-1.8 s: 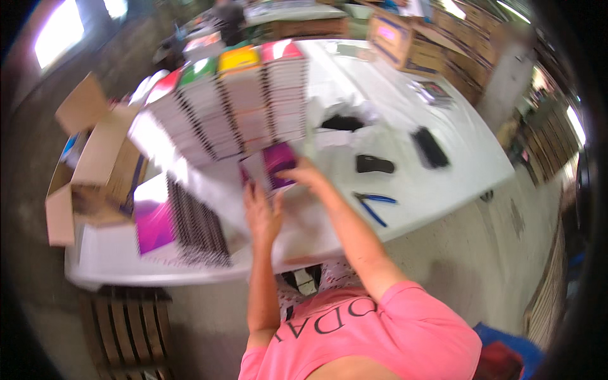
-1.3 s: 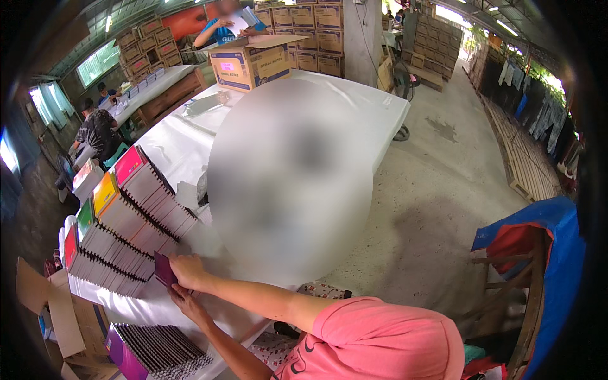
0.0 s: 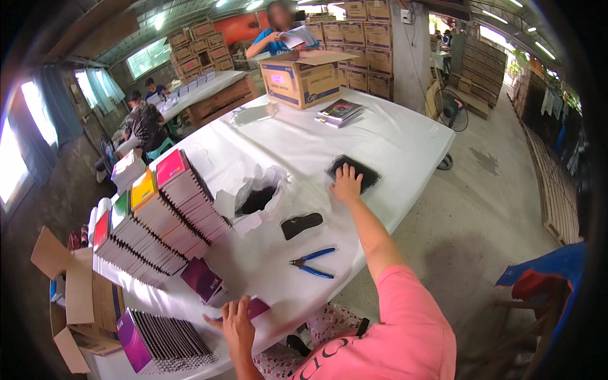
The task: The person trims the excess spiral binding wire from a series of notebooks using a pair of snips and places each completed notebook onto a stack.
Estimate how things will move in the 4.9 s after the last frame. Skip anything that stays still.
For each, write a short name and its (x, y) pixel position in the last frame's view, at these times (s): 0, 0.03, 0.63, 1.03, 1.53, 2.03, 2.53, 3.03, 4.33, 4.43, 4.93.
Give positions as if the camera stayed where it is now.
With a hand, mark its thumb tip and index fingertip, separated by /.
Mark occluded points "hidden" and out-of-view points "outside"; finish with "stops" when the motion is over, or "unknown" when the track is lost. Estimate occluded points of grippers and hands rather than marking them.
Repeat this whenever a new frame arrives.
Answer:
purple notebook: (245, 312) (245, 310) (245, 318) (252, 314) (255, 313) (241, 308) (245, 310) (249, 314) (251, 312) (254, 314) (258, 308)
black spiral binding coil: hidden hidden hidden (276, 286) (272, 291) (268, 296) (277, 286) (291, 295) (292, 301) (298, 302) (288, 292)
flat black rubber pad: (301, 225) (301, 225) (301, 225) (301, 225) (301, 225) (301, 225) (288, 228) (291, 218) (256, 304) (271, 306) (266, 264)
bunch of black spiral coils: (353, 173) (354, 173) (342, 180) stops
left hand: (247, 312)/(246, 294) (247, 312)/(246, 294) (261, 303)/(242, 311) (271, 299)/(253, 305) (272, 301)/(252, 309) (259, 302)/(241, 305) (263, 304)/(240, 305) (268, 310)/(245, 314) (268, 312)/(252, 314) (267, 312)/(252, 313) (270, 303)/(251, 303)
right hand: (336, 184)/(340, 167) (335, 185)/(338, 169) (326, 180)/(312, 166) (275, 289)/(268, 286) (275, 302)/(269, 298) (255, 307)/(260, 295) (290, 241)/(284, 227) (301, 229)/(290, 217) (269, 300)/(256, 301) (268, 301)/(257, 301) (279, 266)/(267, 257)

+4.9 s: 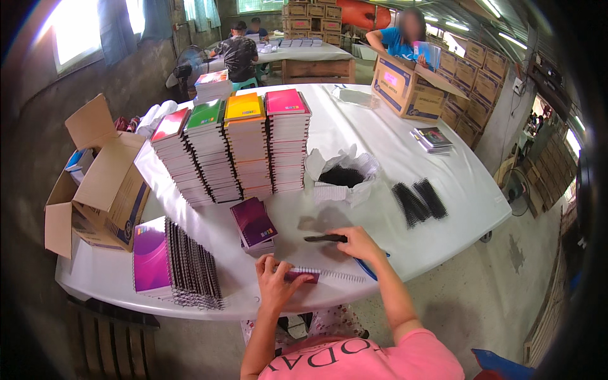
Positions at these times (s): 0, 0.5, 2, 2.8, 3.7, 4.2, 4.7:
purple notebook: (293, 275) (286, 273) (294, 270) (291, 278) (294, 275) (297, 275) (283, 255)
black spiral binding coil: (330, 274) (305, 268) (307, 268) (327, 285) (319, 278) (301, 269) (285, 251)
flat black rubber pad: (325, 238) (327, 245) (327, 245) (311, 273) (299, 275) (328, 220) (355, 219)
blue-handled snips: (371, 266) (371, 266) (371, 266) (371, 266) (371, 266) (371, 266) (355, 250)
left hand: (307, 277)/(290, 268) (300, 275)/(291, 266) (299, 271)/(293, 264) (309, 285)/(289, 273) (304, 277)/(270, 262) (291, 266)/(272, 260) (286, 264)/(275, 253)
right hand: (335, 247)/(327, 232) (301, 274)/(302, 263) (302, 266)/(307, 262) (320, 273)/(309, 267) (302, 263)/(288, 258) (345, 229)/(338, 216) (351, 265)/(353, 248)

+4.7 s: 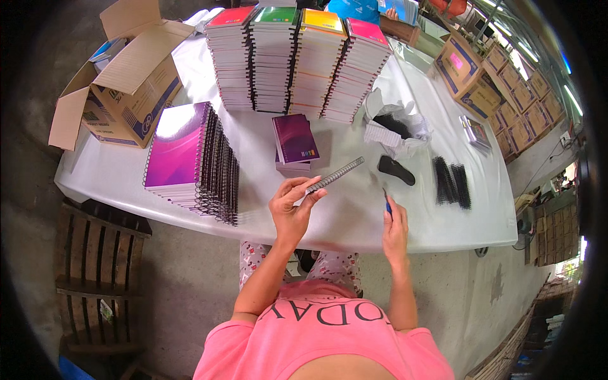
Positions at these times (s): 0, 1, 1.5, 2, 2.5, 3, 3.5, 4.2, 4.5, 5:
purple notebook: (328, 180) (320, 176) (304, 190) (172, 145) stops
purple notebook: (295, 139) (295, 139) (295, 139) (295, 139) (299, 137) (310, 143) (335, 178) (318, 202) stops
black spiral binding coil: (333, 177) (322, 164) (291, 174) (146, 148) stops
black spiral binding coil: hidden hidden hidden hidden hidden hidden hidden hidden (440, 188) (406, 195)
blue-handled snips: (388, 202) (363, 213) (399, 213) stops
left hand: (323, 192)/(317, 176) (304, 181)/(280, 162) (276, 208)/(253, 203) (151, 157)/(149, 147) (112, 289)/(90, 243) (297, 180)/(283, 161) (323, 176)/(320, 163) (319, 208)/(342, 194) (344, 216)/(337, 197) (350, 207)/(331, 197)
right hand: (380, 216)/(387, 199) (357, 218)/(362, 200) (336, 170)/(350, 118) (198, 106)/(198, 94) (293, 120)/(315, 107) (313, 155)/(326, 142) (363, 186)/(352, 174) (433, 180)/(439, 167) (448, 179)/(449, 166) (403, 194)/(398, 187)

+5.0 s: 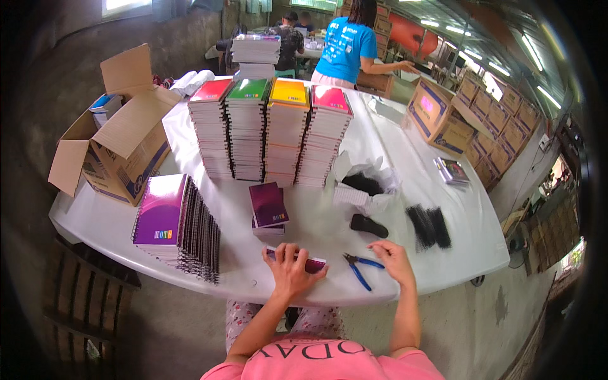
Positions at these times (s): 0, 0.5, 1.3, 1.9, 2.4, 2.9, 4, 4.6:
purple notebook: (295, 260) (295, 261) (297, 259) (297, 263) (297, 264) (302, 261) (303, 260) (309, 254)
black spiral binding coil: (378, 249) (343, 258) (337, 262) (339, 274) (342, 277) (335, 274) (316, 264) (315, 247)
flat black rubber pad: (369, 226) (369, 226) (369, 226) (372, 228) (335, 265) (327, 252) (287, 252) (373, 228)
left hand: (324, 265)/(305, 257) (322, 266)/(304, 258) (319, 267)/(306, 253) (314, 271)/(300, 259) (317, 272)/(300, 259) (315, 271)/(297, 257) (308, 268)/(280, 237) (297, 252)/(292, 247)
right hand: (375, 248)/(370, 242) (335, 261)/(332, 250) (334, 262)/(329, 254) (363, 243)/(358, 229) (333, 263)/(326, 256) (327, 258)/(319, 251) (308, 250)/(293, 241) (355, 272)/(362, 255)

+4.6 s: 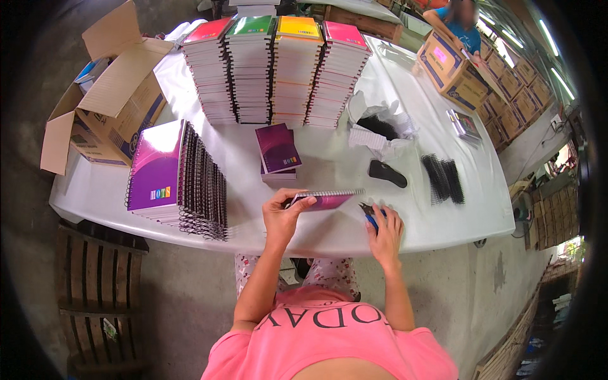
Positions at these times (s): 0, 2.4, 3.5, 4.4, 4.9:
purple notebook: (321, 200) (160, 162) (153, 163) stops
purple notebook: (278, 148) (278, 148) (287, 141) (297, 220) (294, 218)
black spiral binding coil: (328, 193) (130, 170) stops
blue-handled snips: (371, 217) (390, 213) stops
left hand: (309, 199)/(304, 194) (135, 204)/(128, 173) (290, 181)/(274, 166) (310, 228)/(291, 214) (313, 220)/(298, 210)
right hand: (369, 221)/(376, 203) (154, 118)/(138, 106) (290, 150)/(307, 137) (427, 178)/(428, 165) (422, 172)/(420, 158)

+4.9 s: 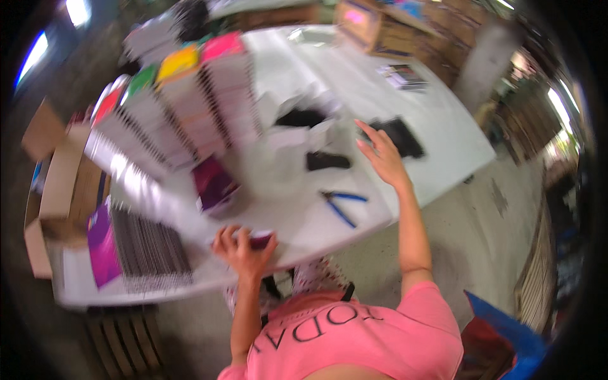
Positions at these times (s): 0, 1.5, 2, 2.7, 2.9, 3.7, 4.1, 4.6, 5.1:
purple notebook: (249, 241) (259, 228) (265, 231) (268, 232) (266, 233) (268, 224) (268, 219) (265, 220) (262, 229)
black spiral binding coil: hidden (294, 227) (295, 217) (305, 232) (304, 234) (300, 223) (271, 215) (271, 218) (292, 226)
flat black rubber pad: (328, 161) (328, 161) (329, 159) (280, 222) (275, 227) (243, 216) stops
left hand: (270, 236)/(249, 232) (274, 232)/(253, 219) (274, 234)/(253, 232) (277, 238)/(252, 237) (276, 239)/(251, 236) (271, 229)/(245, 230) (267, 224)/(246, 224) (264, 227)/(246, 225) (265, 237)/(243, 230)
right hand: (366, 146)/(359, 131) (289, 227)/(280, 213) (315, 180)/(303, 168) (296, 217)/(282, 215) (292, 222)/(278, 223) (274, 204)/(266, 190) (263, 222)/(263, 209) (259, 230)/(266, 220) (270, 209)/(266, 209)

